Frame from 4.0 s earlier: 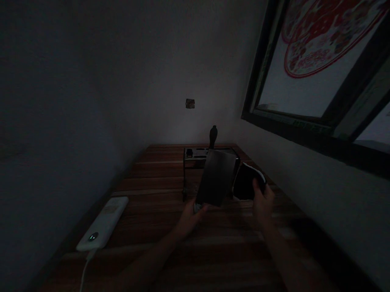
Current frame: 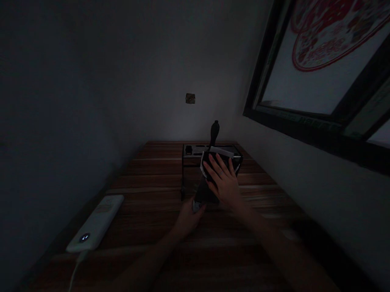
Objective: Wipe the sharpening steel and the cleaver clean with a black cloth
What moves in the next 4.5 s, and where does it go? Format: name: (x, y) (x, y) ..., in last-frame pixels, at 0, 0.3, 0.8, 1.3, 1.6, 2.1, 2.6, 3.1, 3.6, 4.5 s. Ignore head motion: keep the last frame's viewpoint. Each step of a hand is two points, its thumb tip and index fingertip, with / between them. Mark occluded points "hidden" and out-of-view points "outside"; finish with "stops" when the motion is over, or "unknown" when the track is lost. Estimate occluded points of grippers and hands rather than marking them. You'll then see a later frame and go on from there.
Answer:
black cloth with white trim: (219, 166) (213, 184) (206, 199) (216, 177) (222, 159) (224, 158) (215, 184) (209, 200) (211, 190) (224, 159)
left hand: (205, 204)/(205, 198) (204, 206)/(205, 198) (204, 208)/(205, 197) (205, 206)/(205, 199) (206, 205)/(206, 202) (207, 207)/(204, 206) (206, 207)/(205, 196) stops
right hand: (208, 180)/(204, 163) (205, 198)/(198, 182) (203, 217)/(193, 201) (207, 190)/(200, 175) (213, 171)/(208, 155) (213, 168)/(209, 152) (208, 199)/(201, 183) (205, 215)/(195, 200) (205, 203)/(198, 188) (214, 166)/(210, 150)

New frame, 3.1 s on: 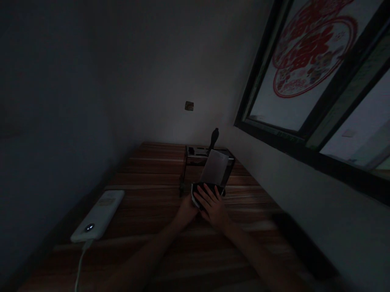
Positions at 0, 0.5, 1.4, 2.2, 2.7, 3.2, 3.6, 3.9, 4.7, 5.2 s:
black cloth with white trim: (206, 195) (209, 186) (221, 160) (209, 189) (205, 197) (209, 186) (210, 183) (211, 180) (214, 174) (206, 195)
left hand: (201, 206)/(203, 193) (200, 203)/(202, 191) (202, 200)/(201, 192) (200, 203)/(202, 197) (200, 203)/(203, 199) (200, 203)/(200, 203) (201, 201)/(199, 204) (200, 201)/(199, 204) (200, 202)/(199, 203) (198, 205)/(202, 202)
right hand: (202, 209)/(194, 195) (203, 197)/(197, 184) (212, 166)/(210, 152) (201, 201)/(196, 187) (199, 210)/(193, 195) (202, 197)/(197, 183) unknown

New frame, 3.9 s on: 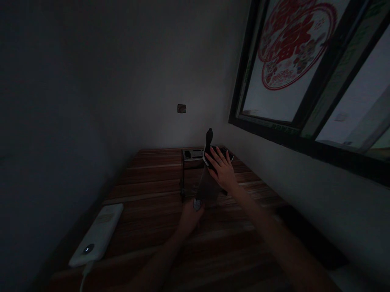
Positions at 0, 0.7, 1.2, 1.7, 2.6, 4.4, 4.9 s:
black cloth with white trim: (211, 181) (213, 175) (207, 197) (207, 196) (217, 163) (209, 198) (210, 193)

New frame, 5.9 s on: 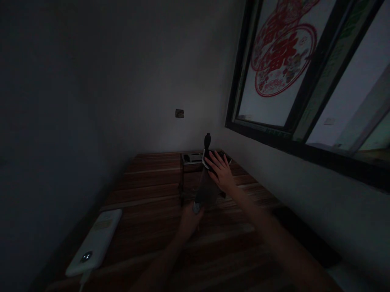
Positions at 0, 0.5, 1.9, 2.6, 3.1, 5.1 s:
black cloth with white trim: (217, 163) (217, 163) (207, 199) (212, 178) (216, 163) (206, 200)
right hand: (209, 172)/(206, 159) (209, 172)/(205, 159) (202, 214)/(195, 199) unknown

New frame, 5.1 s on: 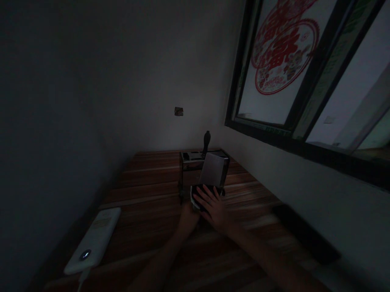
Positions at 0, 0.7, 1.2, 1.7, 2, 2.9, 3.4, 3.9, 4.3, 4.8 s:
black cloth with white trim: (206, 198) (215, 165) (216, 160) (216, 164) (213, 173) (206, 197) (210, 181) (215, 165) stops
right hand: (201, 211)/(194, 196) (207, 174)/(203, 161) (207, 169)/(205, 155) (207, 173)/(204, 160) unknown

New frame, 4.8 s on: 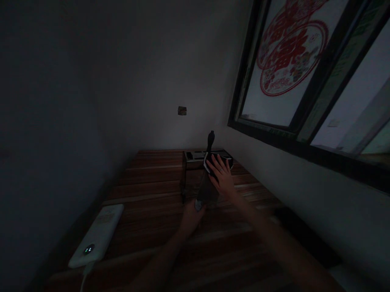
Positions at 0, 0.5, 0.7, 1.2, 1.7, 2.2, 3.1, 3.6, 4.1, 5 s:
black cloth with white trim: (218, 166) (212, 188) (209, 199) (208, 200) (213, 184) (217, 169) (220, 162) (214, 181) (208, 199) (214, 177)
right hand: (210, 175)/(207, 162) (206, 200)/(200, 186) (204, 212)/(197, 197) (204, 213)/(197, 199) unknown

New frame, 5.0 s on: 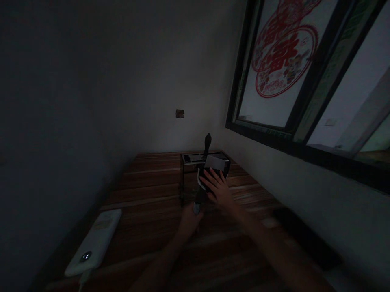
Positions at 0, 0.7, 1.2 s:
black cloth with white trim: (212, 179) (219, 159) (243, 187)
right hand: (208, 191)/(200, 178) (218, 163)/(215, 151) (254, 182)/(252, 180)

